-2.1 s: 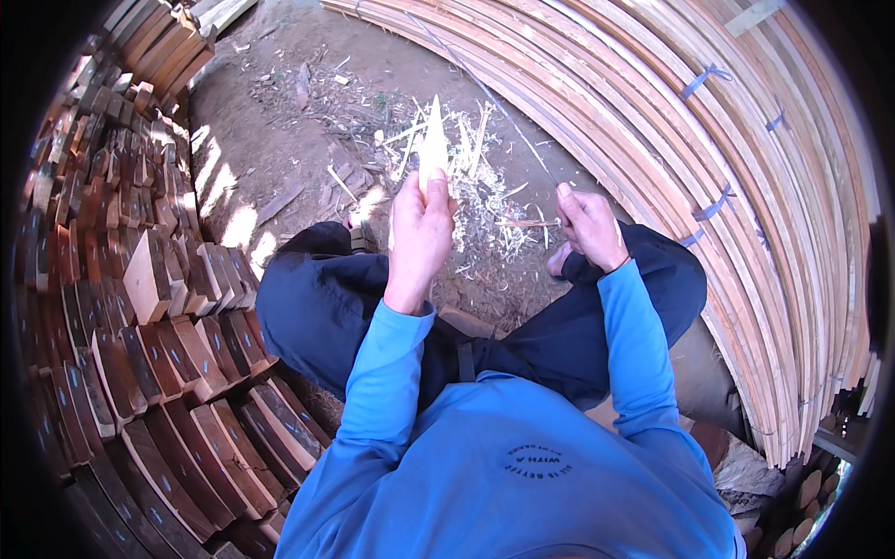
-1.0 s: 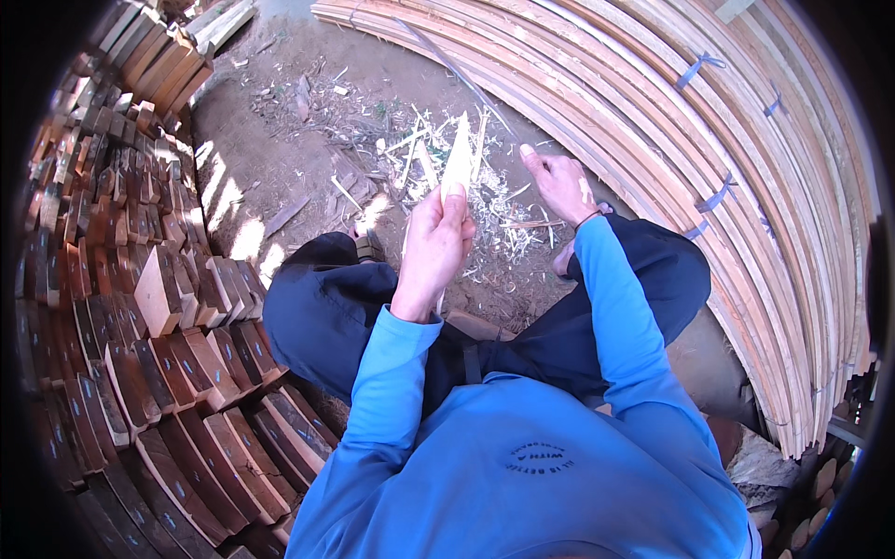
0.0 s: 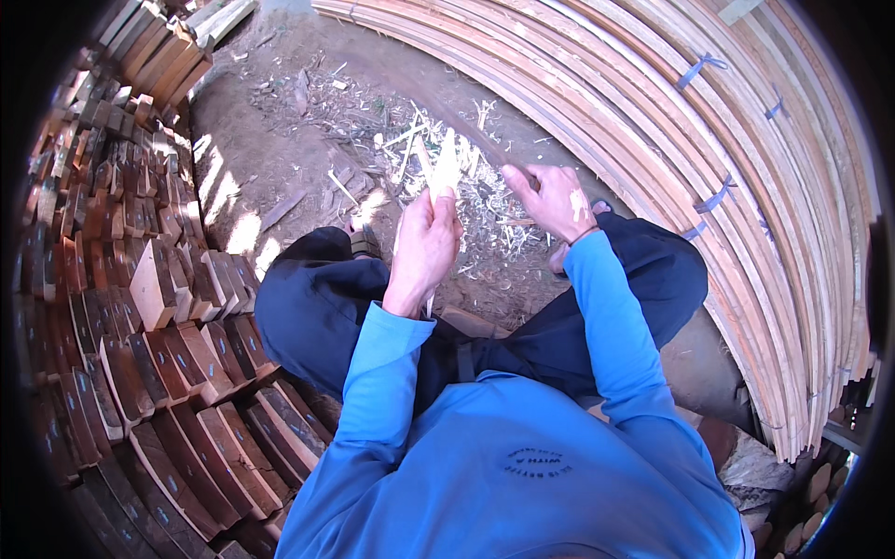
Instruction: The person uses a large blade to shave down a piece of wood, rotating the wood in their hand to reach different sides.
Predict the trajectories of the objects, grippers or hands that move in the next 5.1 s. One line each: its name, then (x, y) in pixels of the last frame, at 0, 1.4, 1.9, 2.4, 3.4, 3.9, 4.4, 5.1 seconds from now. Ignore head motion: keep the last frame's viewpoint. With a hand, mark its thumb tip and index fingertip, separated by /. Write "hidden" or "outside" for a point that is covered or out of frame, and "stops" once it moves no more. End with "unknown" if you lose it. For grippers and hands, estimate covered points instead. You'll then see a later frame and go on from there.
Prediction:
long machete: (450, 119) (460, 79) (445, 129) (447, 118) (440, 160) (466, 91) (452, 164) (469, 106)
pointed pale wood piece: (443, 182) (450, 184) (434, 180) (434, 173) (420, 177) (430, 168) (423, 175) (437, 175)
left hand: (439, 179)/(447, 207) (463, 182)/(457, 201) (430, 173)/(458, 181) (432, 171)/(459, 180) (421, 176)/(426, 196) (434, 181)/(441, 200) (426, 179)/(427, 190) (435, 189)/(430, 202)
right hand: (504, 173)/(528, 189) (516, 155)/(534, 178) (529, 200)/(545, 219) (520, 198)/(528, 220) (510, 208)/(543, 200) (511, 128)/(545, 157) (530, 220)/(556, 226) (509, 147)/(545, 165)

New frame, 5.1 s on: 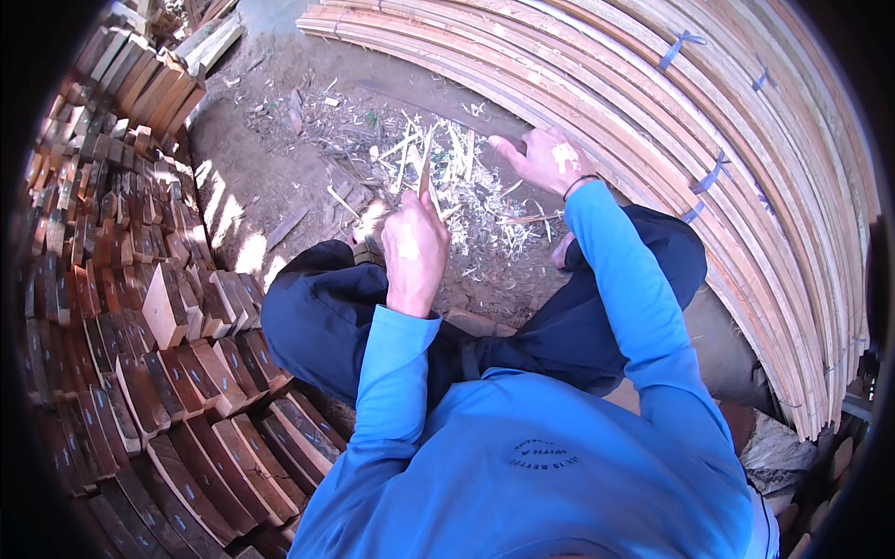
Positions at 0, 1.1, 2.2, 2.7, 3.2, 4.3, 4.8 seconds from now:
long machete: (450, 112) (441, 150) (477, 112) (448, 169) (432, 118) (424, 172) (455, 75)
pointed pale wood piece: (424, 182) (406, 173) (408, 167) (411, 179) (423, 177) (398, 183) (418, 168)
left hand: (423, 195)/(420, 208) (408, 177)/(431, 191) (408, 172)/(422, 186) (407, 176)/(424, 194) (428, 183)/(440, 199) (398, 179)/(412, 193) (418, 180)/(427, 186)
right hand: (493, 147)/(532, 161) (533, 200)/(558, 214) (551, 181)/(569, 202) (547, 215)/(572, 220) (496, 158)/(526, 160) (508, 217)/(530, 216) (505, 128)/(529, 166)

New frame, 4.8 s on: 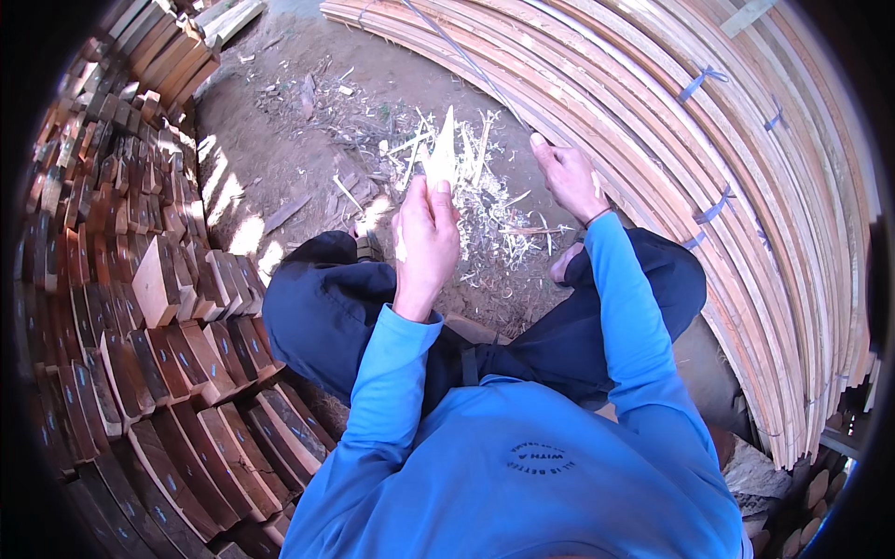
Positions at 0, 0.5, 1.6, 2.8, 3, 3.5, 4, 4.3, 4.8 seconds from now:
long machete: (487, 80) (494, 130) (450, 144) (444, 169) (436, 165) (487, 88) (460, 151) (457, 187) (452, 184)
pointed pale wood piece: (442, 168) (435, 167) (431, 177) (422, 177) (419, 175) (453, 176) (439, 175) (427, 153) (428, 153)
left hand: (442, 180)/(448, 187) (436, 179)/(440, 195) (433, 178)/(443, 197) (422, 173)/(436, 195) (422, 173)/(436, 193) (454, 183)/(467, 197) (434, 173)/(458, 196) (428, 185)/(440, 194) (428, 193)/(431, 202)
right hand: (530, 139)/(547, 179) (552, 209)/(563, 233) (514, 195)/(541, 200) (528, 231)/(548, 235) (511, 219)/(532, 217) (530, 152)/(540, 182) (540, 220)/(557, 231) (538, 245)/(568, 245) (521, 237)/(557, 235)

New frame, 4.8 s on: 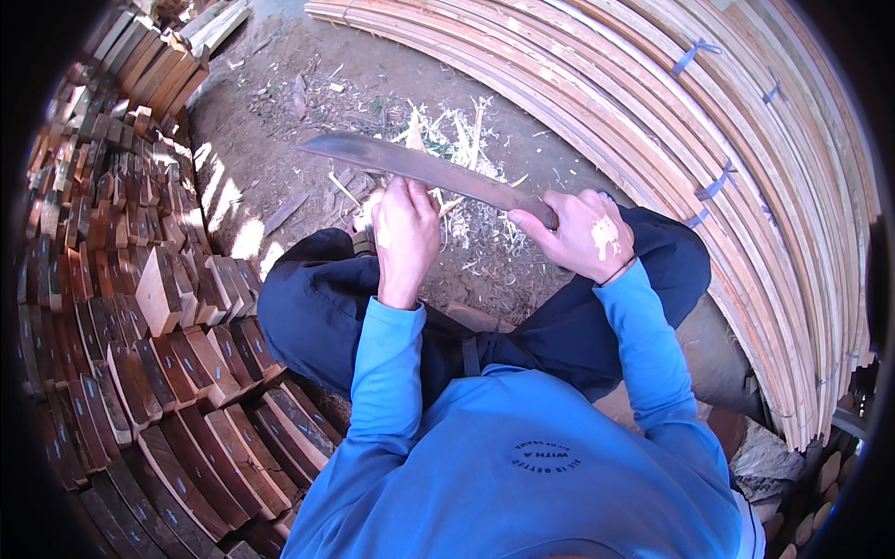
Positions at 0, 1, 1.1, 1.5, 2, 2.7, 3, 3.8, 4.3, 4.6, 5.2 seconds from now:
long machete: (441, 172) (443, 166) (445, 167) (447, 113) (468, 87) (454, 161) (472, 109) (489, 100) (448, 169) (433, 152) (440, 133)
pointed pale wood piece: (414, 143) (422, 171) (422, 173) (440, 174) (426, 160) (418, 171) (417, 166) (423, 164) (416, 176) (416, 170) (409, 161)
left hand: (417, 183)/(421, 191) (423, 179)/(421, 187) (424, 180)/(422, 189) (436, 185)/(433, 194) (426, 166)/(446, 182) (421, 185)/(415, 191) (421, 182)/(413, 192) (425, 182)/(416, 193) (420, 182)/(411, 192) (419, 184)/(411, 196) (415, 193)/(404, 192)
right hand: (513, 220)/(552, 217) (522, 223)/(556, 229) (521, 221)/(558, 224) (499, 156)/(537, 173) (532, 158)/(555, 180) (524, 209)/(563, 214) (535, 169)/(563, 198) (544, 163)/(569, 191) (518, 218)/(560, 222) (485, 183)/(531, 191) (516, 185)/(547, 211)

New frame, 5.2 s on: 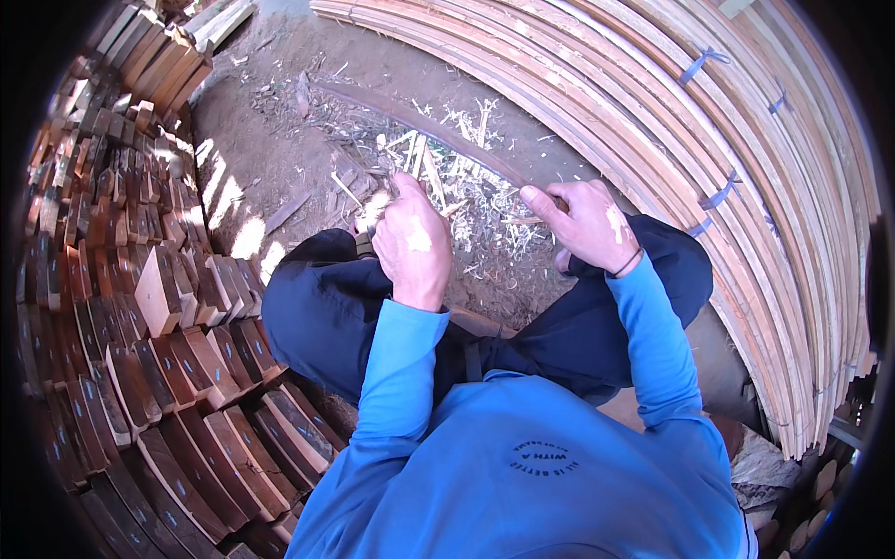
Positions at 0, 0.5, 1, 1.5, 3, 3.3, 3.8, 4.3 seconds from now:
long machete: (447, 137) (451, 166) (529, 89) (480, 139) (442, 146) (453, 76) (447, 152) (452, 84)
pointed pale wood piece: (415, 165) (423, 175) (435, 161) (426, 164) (439, 181) (449, 179) (441, 181) (448, 174)
left hand: (421, 197)/(410, 196) (424, 207)/(418, 201) (436, 170)/(459, 183) (427, 167)/(450, 179) (438, 175)/(458, 200) (446, 182)/(466, 205) (436, 174)/(455, 197) (445, 183)/(463, 204)
right hand: (524, 193)/(553, 219) (513, 213)/(555, 224) (575, 142)/(583, 192) (568, 207)/(584, 229) (523, 198)/(547, 197) (517, 149)/(530, 167) (533, 214)/(554, 215) (499, 136)/(520, 154)

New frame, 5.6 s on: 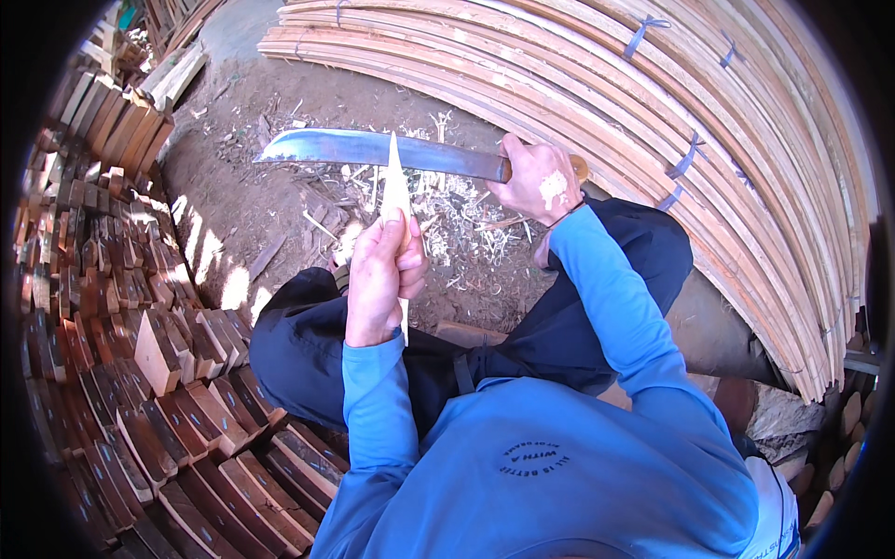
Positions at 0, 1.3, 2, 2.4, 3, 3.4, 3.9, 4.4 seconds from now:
long machete: (420, 155) (472, 99) (418, 160) (426, 156) (424, 192) (431, 156) (435, 167) (422, 183)
pointed pale wood piece: (396, 201) (375, 196) (379, 195) (392, 199) (373, 207) stops
left hand: (393, 210)/(414, 230) (376, 201)/(397, 219) (378, 200)/(401, 219) (394, 205)/(412, 225) (376, 212)/(381, 226) (376, 216)/(376, 228) (381, 224)/(376, 227) (378, 226)/(373, 227)
right hand: (494, 174)/(509, 155) (479, 147)/(495, 160) (529, 209)/(541, 197) (528, 191)/(544, 184) (536, 222)/(543, 208) (530, 206)/(542, 195) (533, 218)/(541, 207) (526, 212)/(526, 204)

